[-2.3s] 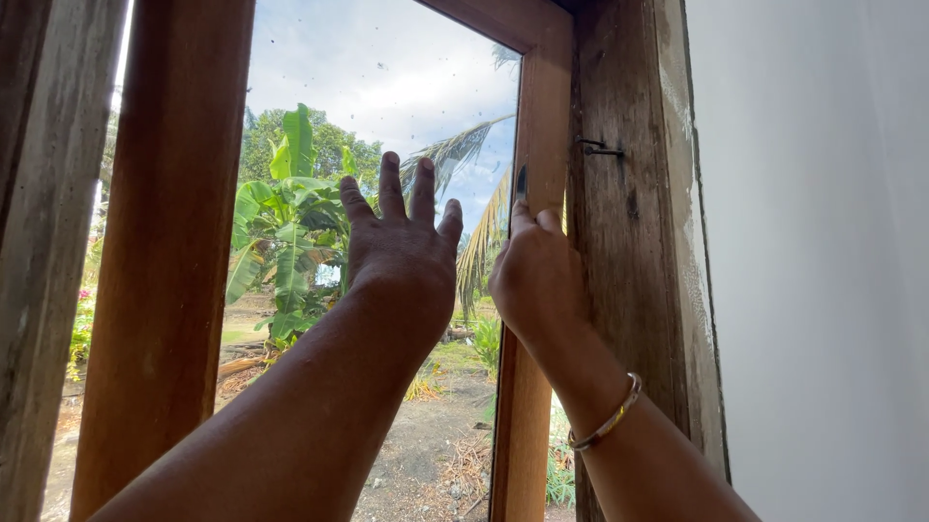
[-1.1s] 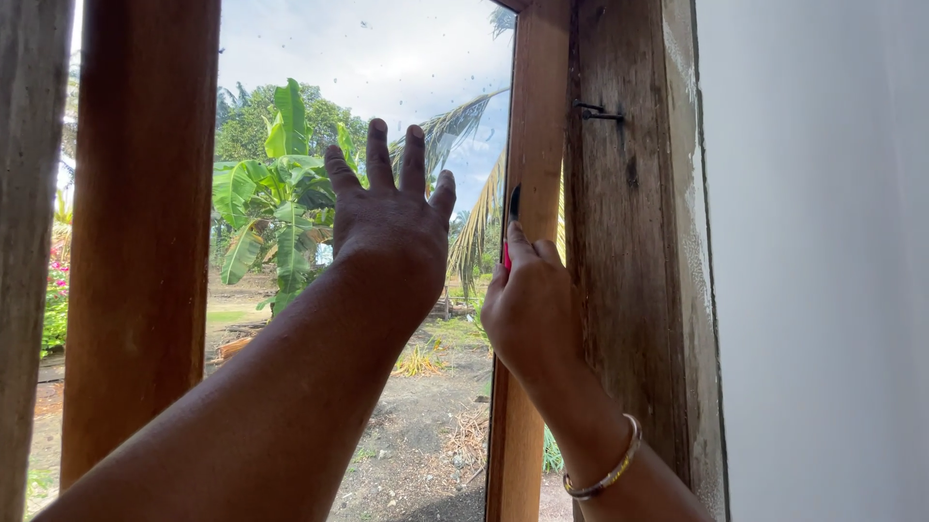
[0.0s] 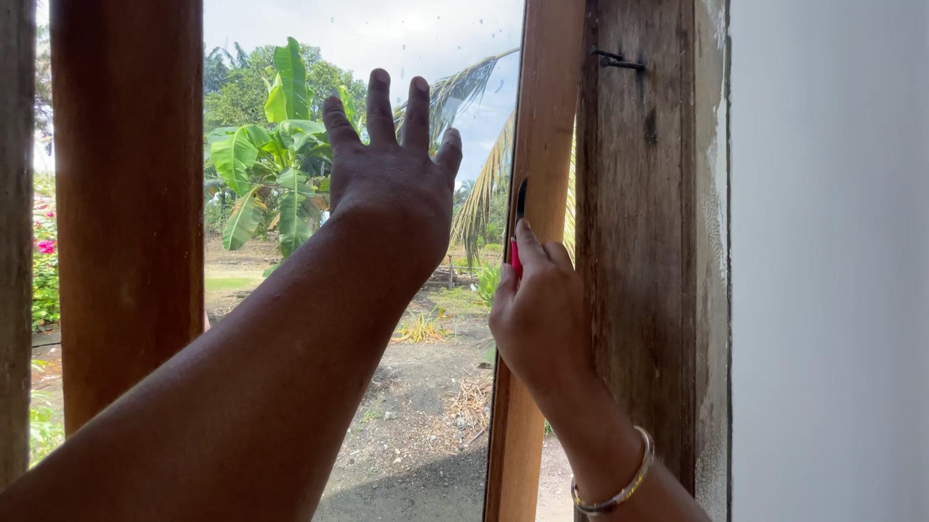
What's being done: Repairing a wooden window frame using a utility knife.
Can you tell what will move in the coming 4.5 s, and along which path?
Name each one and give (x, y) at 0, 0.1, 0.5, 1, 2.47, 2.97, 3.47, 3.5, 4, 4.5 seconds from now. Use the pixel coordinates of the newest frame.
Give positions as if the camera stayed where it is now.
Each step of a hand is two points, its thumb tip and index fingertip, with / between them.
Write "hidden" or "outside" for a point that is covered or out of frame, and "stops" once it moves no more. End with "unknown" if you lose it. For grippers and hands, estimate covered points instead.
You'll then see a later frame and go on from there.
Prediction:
small knife with pink-red handle: (517, 246) (516, 253) (516, 266) (517, 274) (524, 387) (523, 414) (522, 454) (524, 457) (520, 495) outside
left hand: (416, 197)/(453, 124) (418, 197)/(455, 125) (423, 202)/(457, 127) (424, 209)/(457, 132) (426, 224)/(467, 138) unknown
right hand: (508, 268)/(529, 221) (507, 271)/(528, 224) (508, 284)/(528, 238) (509, 295)/(528, 247) (517, 403)/(533, 353) (518, 434)/(534, 384) (517, 478)/(531, 428) (518, 482)/(532, 432) (516, 515)/(530, 463) outside/(525, 493)

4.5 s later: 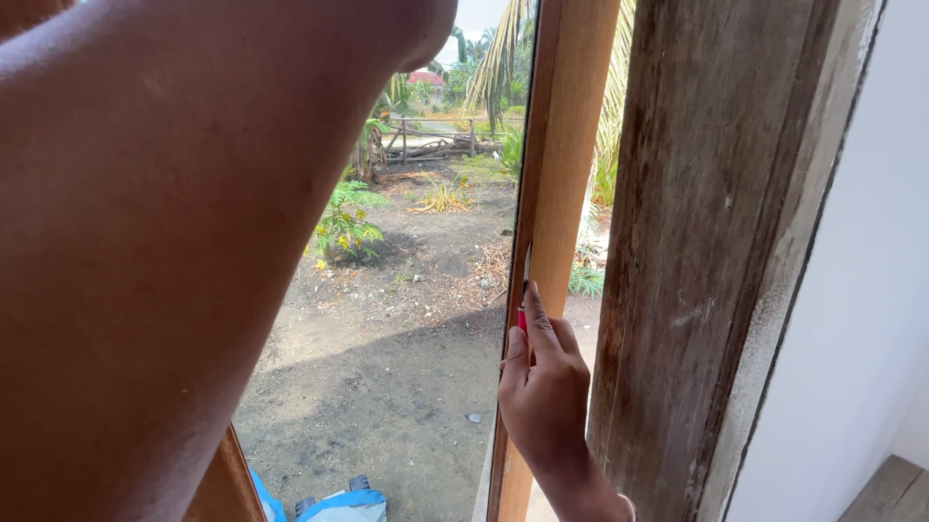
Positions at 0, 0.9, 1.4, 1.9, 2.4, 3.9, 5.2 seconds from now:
small knife with pink-red handle: (523, 310) (509, 373) (487, 425) (451, 462) (401, 495) outside outside
right hand: (516, 331)/(533, 285) (506, 388)/(517, 343) (485, 439)/(491, 392) (452, 476)/(452, 445) (403, 503)/(397, 476) outside outside

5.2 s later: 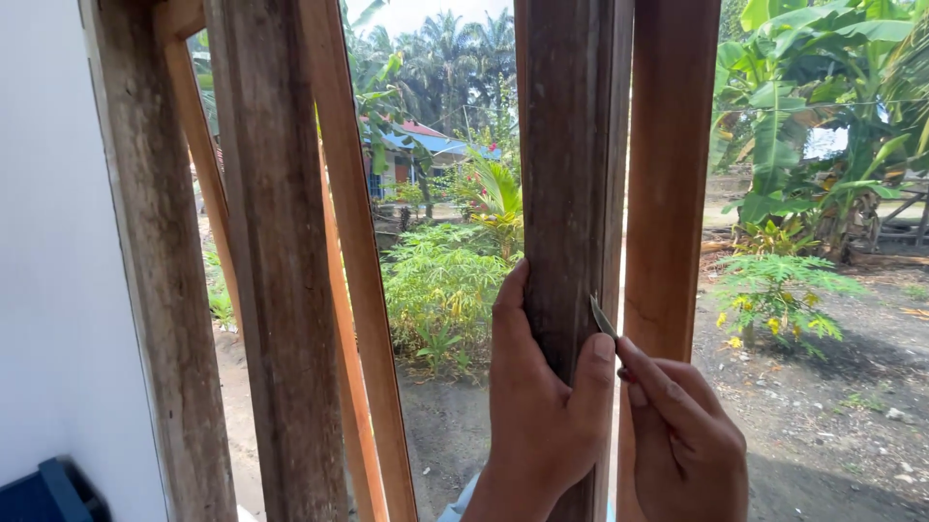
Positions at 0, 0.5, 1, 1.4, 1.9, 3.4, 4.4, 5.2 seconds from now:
small knife with pink-red handle: (630, 360) (723, 241) outside outside outside outside outside outside
left hand: (594, 339)/(518, 269) (543, 231)/(511, 168) (543, 0)/outside outside outside outside outside outside
right hand: (633, 384)/(629, 340) (719, 259)/(719, 212) outside outside outside outside outside outside

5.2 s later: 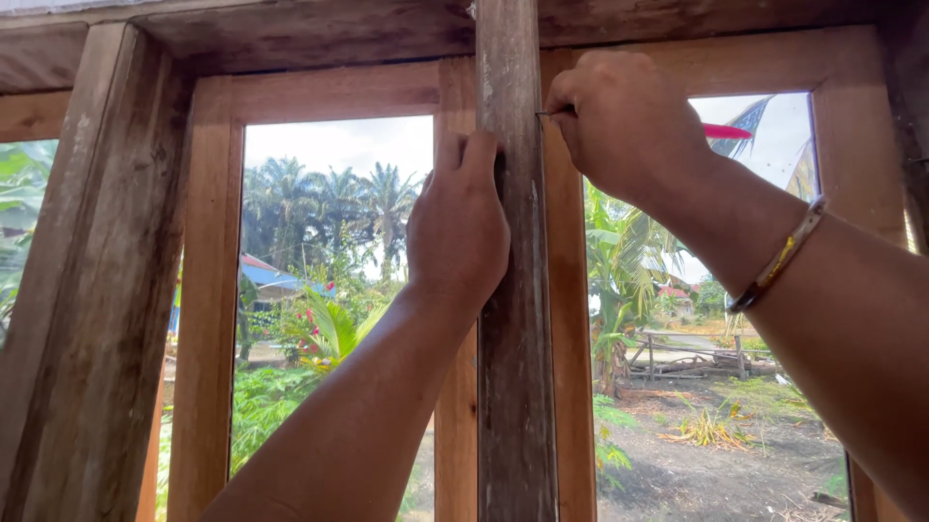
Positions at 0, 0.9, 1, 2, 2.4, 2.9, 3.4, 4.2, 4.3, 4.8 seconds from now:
small knife with pink-red handle: (640, 123) (634, 296) (636, 305) (669, 496) outside outside outside outside outside outside
left hand: (480, 184)/(491, 148) (479, 304)/(529, 254) (477, 314)/(528, 268) (481, 497)/(539, 413) outside/(568, 431) outside/(578, 517) outside outside outside outside
right hand: (560, 119)/(563, 115) (546, 277)/(550, 275) (546, 287)/(552, 287) (567, 456)/(557, 443) (600, 483)/(588, 469) outside outside outside outside outside

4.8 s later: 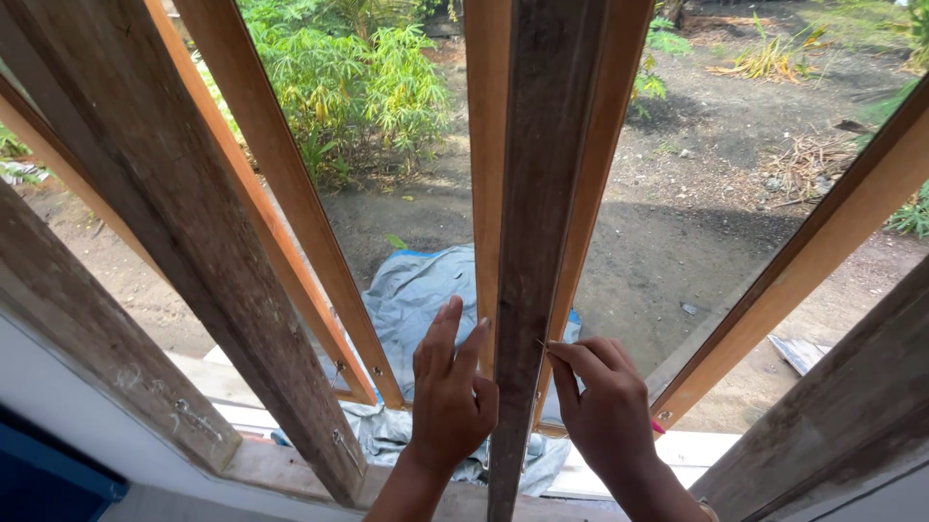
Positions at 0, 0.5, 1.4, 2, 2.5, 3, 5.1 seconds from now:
small knife with pink-red handle: (601, 384) (577, 377) (592, 443) (664, 369) (646, 313) (627, 239) (663, 40)
left hand: (474, 372)/(482, 320) (514, 359)/(511, 333) (489, 329)/(497, 339) (463, 294)/(459, 289) (554, 312)/(462, 270) (545, 305)/(449, 280) unknown
right hand: (550, 359)/(552, 347) (555, 365)/(557, 351) (589, 419)/(591, 408) (644, 359)/(637, 340) (628, 324)/(621, 298) (631, 248)/(622, 231) (673, 54)/(646, 43)

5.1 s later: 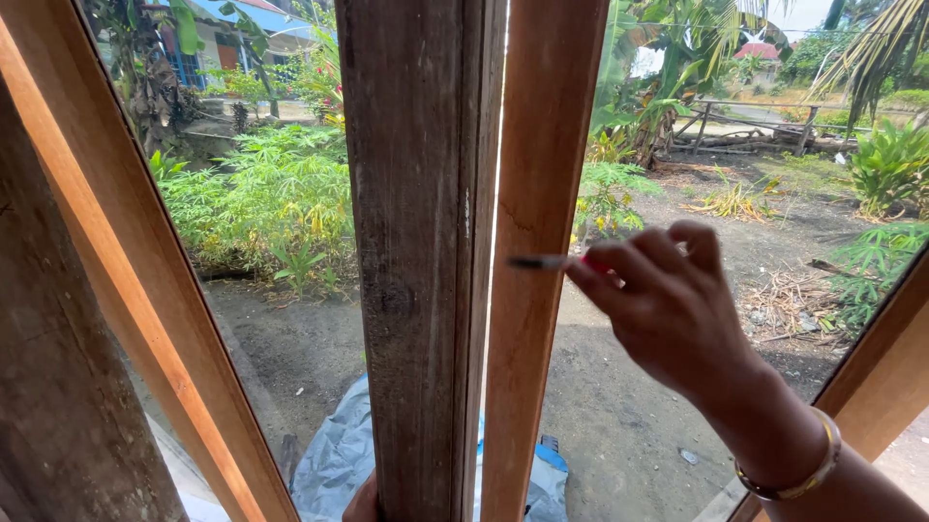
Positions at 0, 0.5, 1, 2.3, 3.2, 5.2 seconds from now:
small knife with pink-red handle: (588, 265) (582, 253) (618, 190) (668, 92) (698, 60) outside
right hand: (600, 279)/(571, 267) (602, 263)/(573, 248) (620, 209)/(592, 197) (669, 98)/(645, 78) (679, 78)/(666, 64) outside

